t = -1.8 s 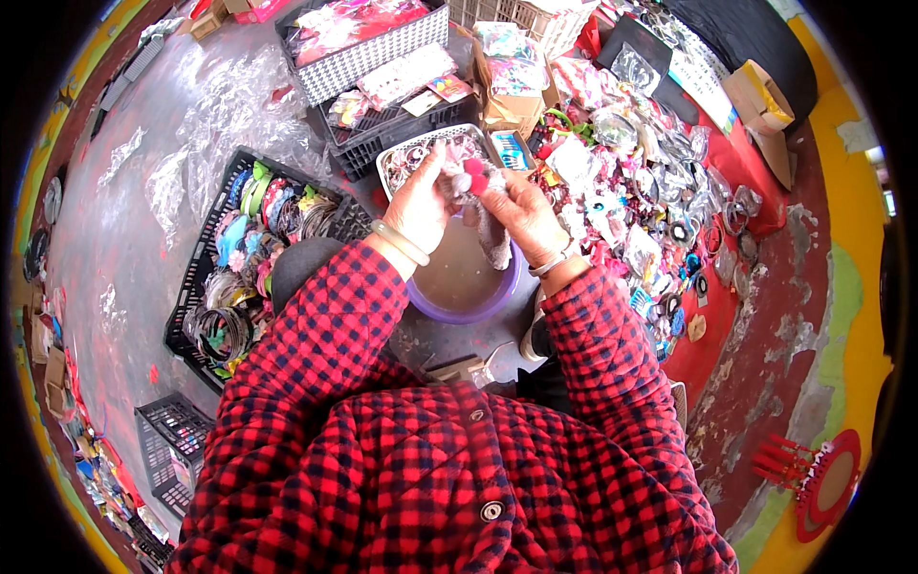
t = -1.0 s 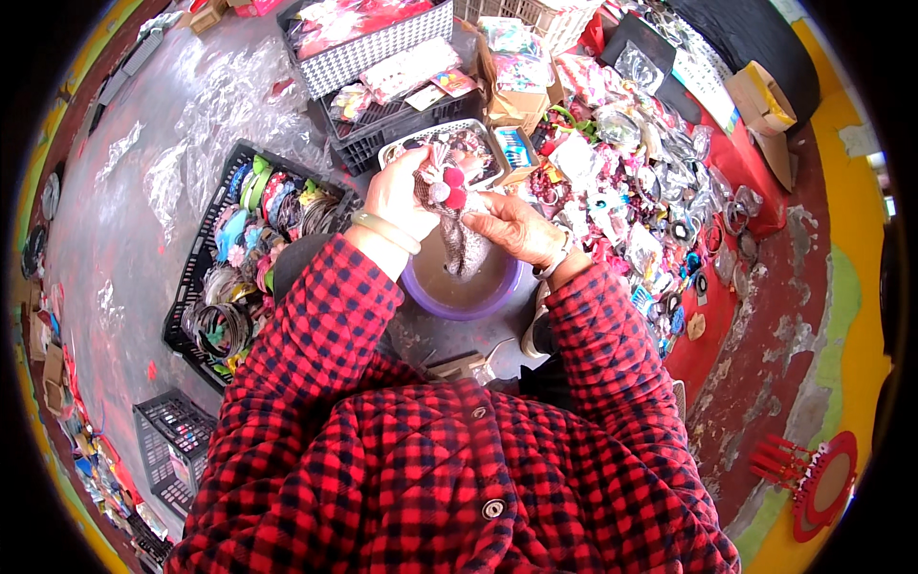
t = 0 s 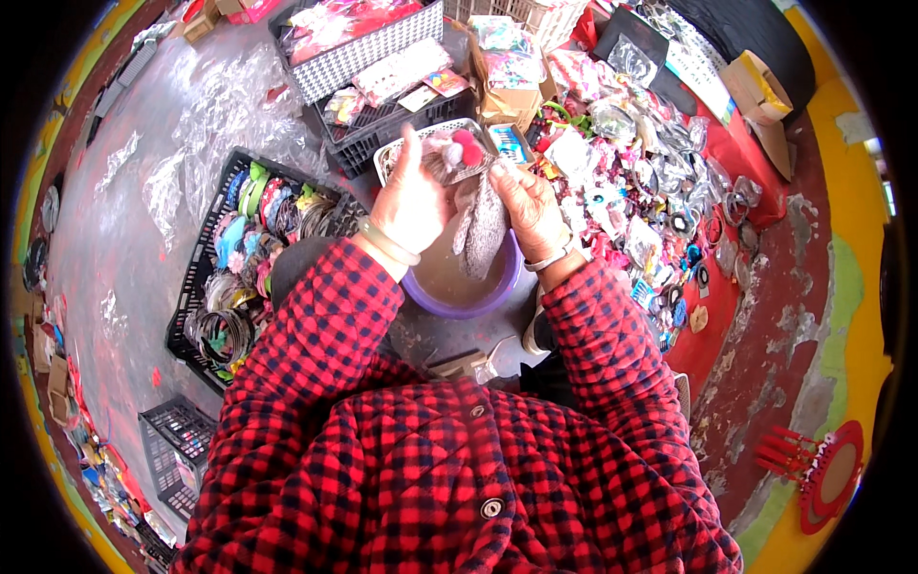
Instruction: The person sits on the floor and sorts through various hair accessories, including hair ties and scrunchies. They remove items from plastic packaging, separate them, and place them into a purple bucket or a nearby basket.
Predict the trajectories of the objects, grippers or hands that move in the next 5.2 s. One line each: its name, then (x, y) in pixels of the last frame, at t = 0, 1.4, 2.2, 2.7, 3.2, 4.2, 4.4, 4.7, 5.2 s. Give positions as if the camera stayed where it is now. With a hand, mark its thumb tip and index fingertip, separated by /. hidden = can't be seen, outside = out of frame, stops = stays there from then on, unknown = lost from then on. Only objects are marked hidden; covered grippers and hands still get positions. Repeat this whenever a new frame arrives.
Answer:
dark headband with pink pom-pom ornament: (456, 154) (432, 146) (421, 134) (440, 126) (475, 147) (485, 211) (490, 224) (488, 202) (479, 170)
grey cleaning cloth: (482, 227) (474, 177) (462, 213) (537, 154) (559, 158) (505, 223) (504, 225) (513, 217) (506, 165)
left hand: (408, 131)/(461, 138) (452, 157)/(459, 153) (424, 141)/(443, 133) (449, 157)/(463, 153) (472, 174)/(477, 183) (488, 233)/(491, 230) (487, 236)/(489, 232) (485, 220)/(483, 219) (477, 191)/(479, 200)
right hand: (493, 178)/(478, 177) (463, 195)/(462, 186) (460, 215)/(463, 209) (559, 149)/(548, 136) (600, 139)/(573, 135) (490, 193)/(513, 200) (489, 187)/(511, 198) (531, 153)/(524, 149) (512, 172)/(516, 144)

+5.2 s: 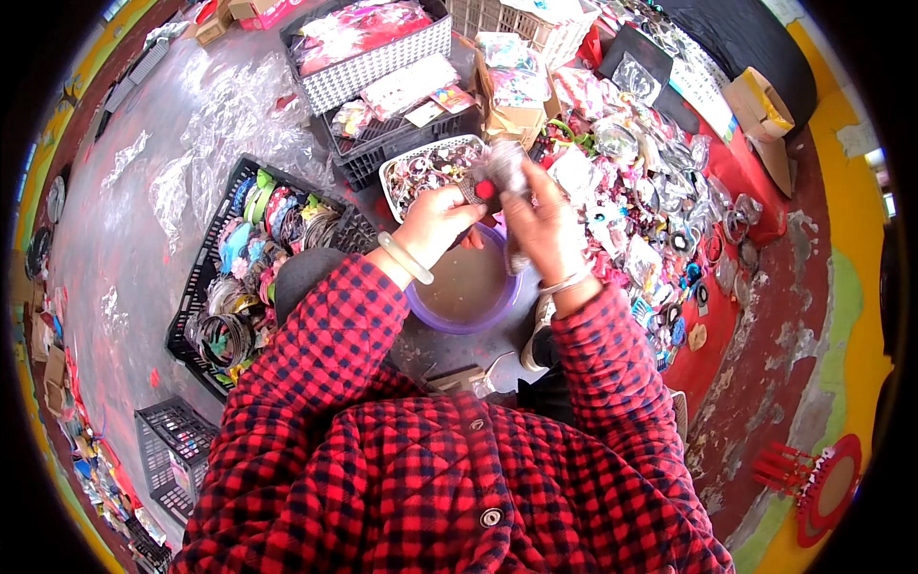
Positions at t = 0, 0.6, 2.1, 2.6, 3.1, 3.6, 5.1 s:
dark headband with pink pom-pom ornament: (482, 188) (478, 168) (483, 216) (502, 226) (496, 205) (478, 195) (470, 177)
grey cleaning cloth: (508, 184) (484, 214) (489, 209) (509, 196) (555, 198) (540, 197) (491, 208)
left hand: (480, 208)/(481, 217) (470, 209)/(482, 200) (492, 230)/(499, 215) (495, 229)/(502, 220) (480, 201)/(493, 185) (460, 175)/(478, 173) (449, 171)/(465, 164)
right hand: (514, 190)/(518, 163) (487, 216)/(475, 194) (505, 207)/(495, 192) (527, 197)/(519, 183) (581, 160)/(574, 158) (550, 172)/(553, 156) (489, 207)/(486, 194)

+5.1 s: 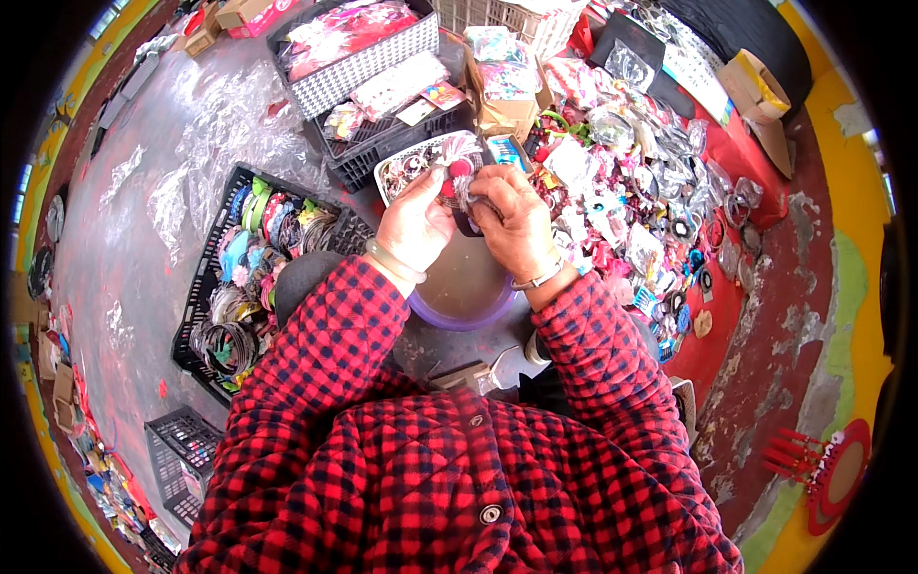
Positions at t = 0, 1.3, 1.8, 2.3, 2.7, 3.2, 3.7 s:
dark headband with pink pom-pom ornament: (459, 174) (490, 238) (477, 213) (474, 210) (470, 203) (473, 193) (475, 194)
grey cleaning cloth: (482, 204) (505, 186) (517, 245) (513, 248) (530, 210) (511, 220) (528, 214)
left hand: (438, 170)/(453, 162) (487, 229)/(509, 213) (475, 220)/(495, 205) (464, 209)/(487, 191) (465, 203)/(481, 184) (466, 193)/(479, 171) (471, 198)/(483, 172)
right hand: (480, 203)/(476, 190) (510, 183)/(509, 171) (505, 202)/(496, 192) (511, 204)/(504, 196) (545, 161)/(544, 155) (530, 169)/(523, 171) (538, 166)/(528, 165)

